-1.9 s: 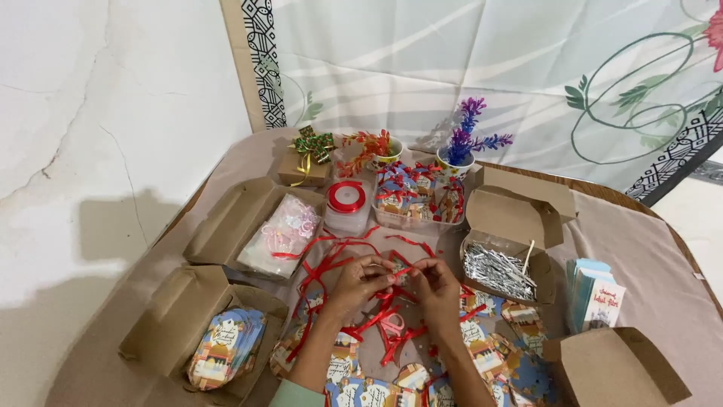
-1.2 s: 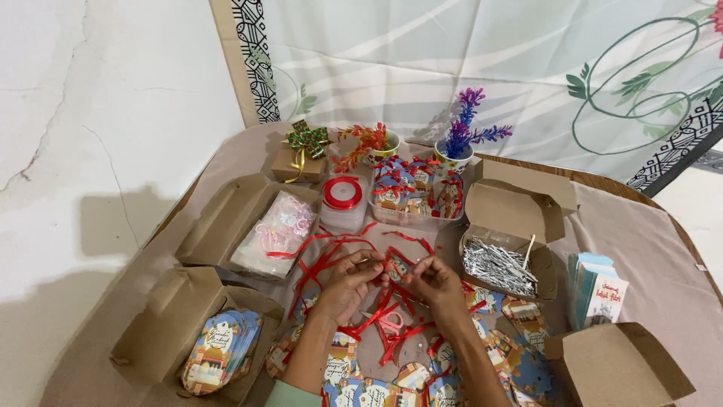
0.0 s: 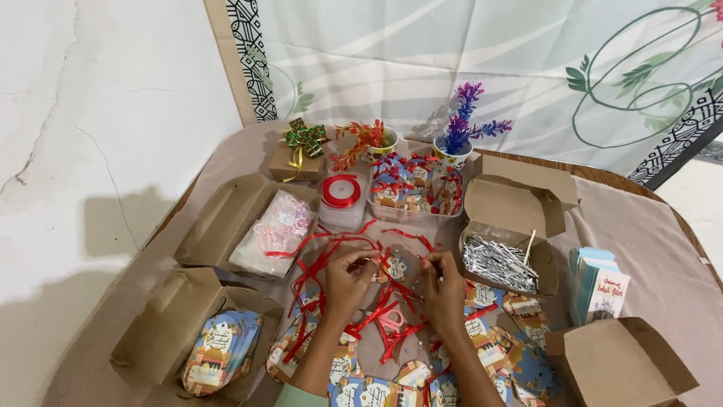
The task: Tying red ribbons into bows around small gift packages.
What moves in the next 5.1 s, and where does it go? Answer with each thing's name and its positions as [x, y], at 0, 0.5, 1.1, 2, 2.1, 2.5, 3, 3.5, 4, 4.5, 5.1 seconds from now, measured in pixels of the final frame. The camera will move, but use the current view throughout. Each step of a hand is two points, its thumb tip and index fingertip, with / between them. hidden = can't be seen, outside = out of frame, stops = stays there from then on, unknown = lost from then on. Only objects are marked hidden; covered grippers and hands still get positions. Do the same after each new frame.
red ribbon strip: [395, 284] [399, 264] [404, 272] [392, 280] [391, 280] [395, 284] [392, 285] [399, 282] [393, 284] [395, 282] [402, 284]
left hand: [378, 265]/[381, 252] [381, 265]/[376, 230] [393, 279]/[395, 277] [360, 249]/[362, 246] [362, 253]/[361, 248] [381, 266]/[381, 261] [352, 270]/[347, 251] [395, 277]/[400, 267] [378, 268]/[372, 259] [368, 256]/[370, 258] [394, 275]/[396, 269]
right hand: [425, 262]/[423, 263] [411, 275]/[407, 268] [419, 267]/[418, 260] [419, 275]/[419, 258] [420, 275]/[423, 262] [422, 275]/[422, 259] [418, 274]/[414, 258] [402, 276]/[400, 250] [414, 275]/[406, 259] [414, 274]/[408, 252] [421, 265]/[415, 264]

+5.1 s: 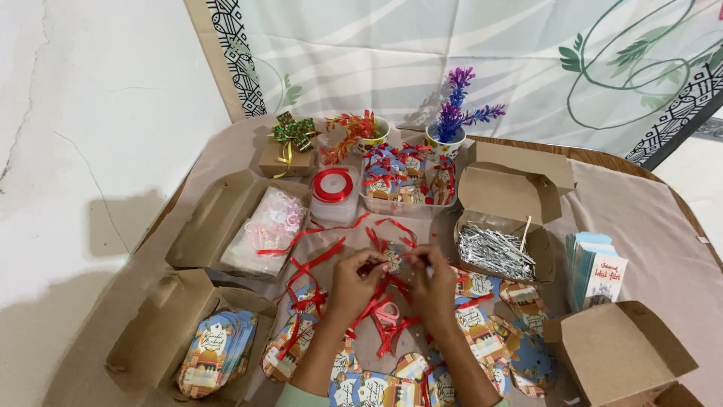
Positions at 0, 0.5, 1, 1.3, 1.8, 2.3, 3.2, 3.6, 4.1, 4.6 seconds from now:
red ribbon strip: [395, 277] [394, 275] [388, 265] [391, 262] [400, 270] [378, 262] [390, 267] [388, 269] stops
left hand: [387, 268]/[388, 262] [367, 256]/[375, 247] [378, 259]/[384, 255] [381, 266]/[382, 251] [392, 288]/[392, 283] [353, 246]/[358, 242] [378, 262]/[381, 254] [382, 265]/[383, 257] [390, 270]/[388, 263] [391, 272]/[386, 263]
right hand: [414, 257]/[408, 256] [426, 251]/[424, 251] [397, 270]/[392, 267] [398, 266]/[398, 264] [417, 257]/[416, 255] [390, 280]/[389, 281] [406, 262]/[401, 259] [391, 268]/[390, 263] stops

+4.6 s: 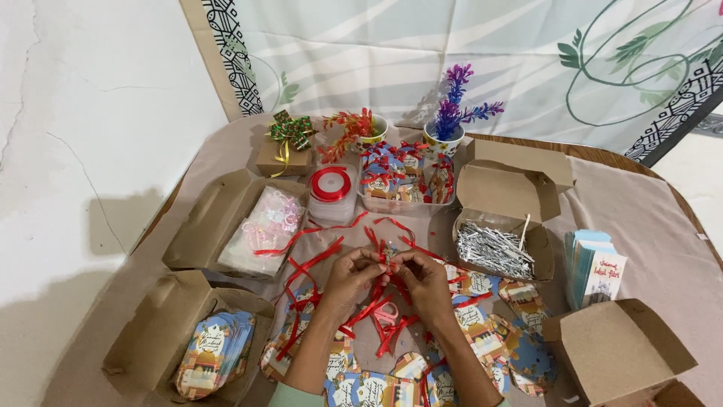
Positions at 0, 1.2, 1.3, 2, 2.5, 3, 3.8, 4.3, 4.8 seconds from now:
right hand: [391, 268]/[389, 264] [387, 272]/[389, 250] [388, 275]/[387, 257] [385, 271]/[385, 268] [390, 269]/[388, 268] [389, 270]/[387, 268] [395, 268]/[393, 266] [391, 270]/[390, 267] [393, 272]/[386, 266]

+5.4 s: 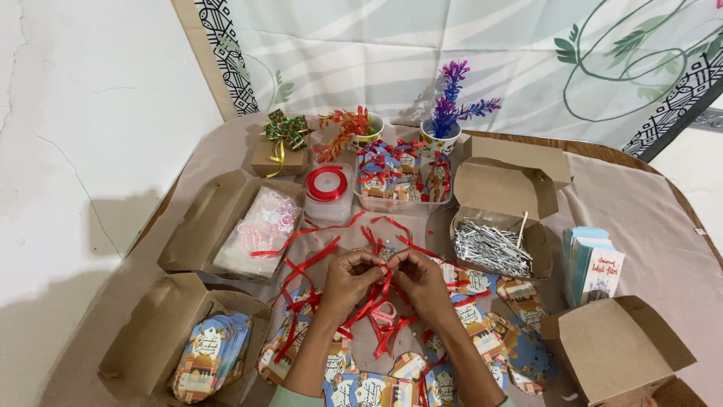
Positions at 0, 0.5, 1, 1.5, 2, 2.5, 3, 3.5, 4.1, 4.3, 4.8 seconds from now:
left hand: [385, 272]/[384, 264] [383, 266]/[379, 259] [375, 257]/[374, 252] [375, 258]/[373, 254] [379, 264]/[377, 257] [377, 263]/[376, 256] [384, 270]/[380, 263] [382, 264]/[380, 257] [389, 268]/[378, 263] [387, 270]/[376, 266] [381, 263]/[370, 264]

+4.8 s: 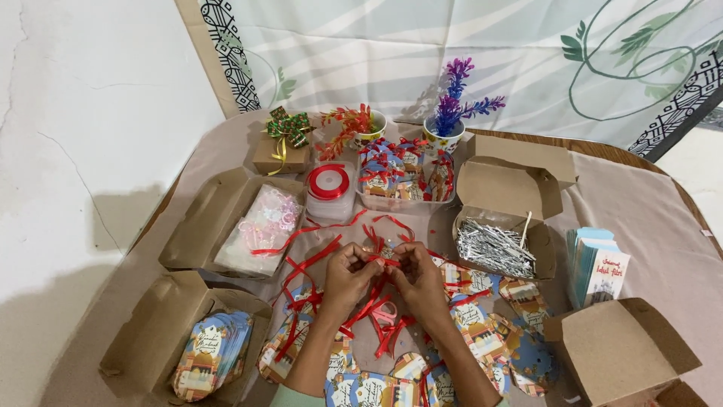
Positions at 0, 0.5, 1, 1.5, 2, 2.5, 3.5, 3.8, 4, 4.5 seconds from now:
left hand: [383, 262]/[373, 263] [384, 265]/[367, 265] [382, 262]/[368, 265] [385, 266]/[373, 262] [386, 271]/[375, 250] [390, 279]/[382, 250] stops
right hand: [390, 273]/[394, 253] [390, 271]/[396, 253] [386, 271]/[396, 259] [391, 264]/[398, 247] [390, 267]/[387, 266] [391, 267]/[390, 266] stops

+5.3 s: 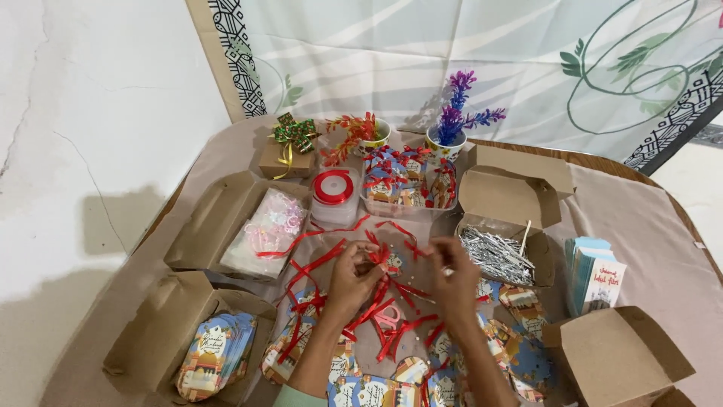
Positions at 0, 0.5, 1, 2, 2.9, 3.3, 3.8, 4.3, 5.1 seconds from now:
red ribbon strip: [380, 259] [383, 264] [386, 263] [395, 267] [386, 252] [386, 254] [388, 263] [395, 270] [396, 265]
silver twist tie: hidden hidden [496, 258] [492, 220] [378, 252] [383, 256] [379, 256] [388, 264] [385, 259]
right hand: [430, 249]/[428, 242] [503, 263]/[503, 260] [508, 262]/[500, 259] [514, 239]/[510, 235] [398, 270]/[399, 265] [396, 273]/[399, 267] [392, 279]/[395, 266] [401, 279]/[398, 259] [398, 279]/[395, 260]

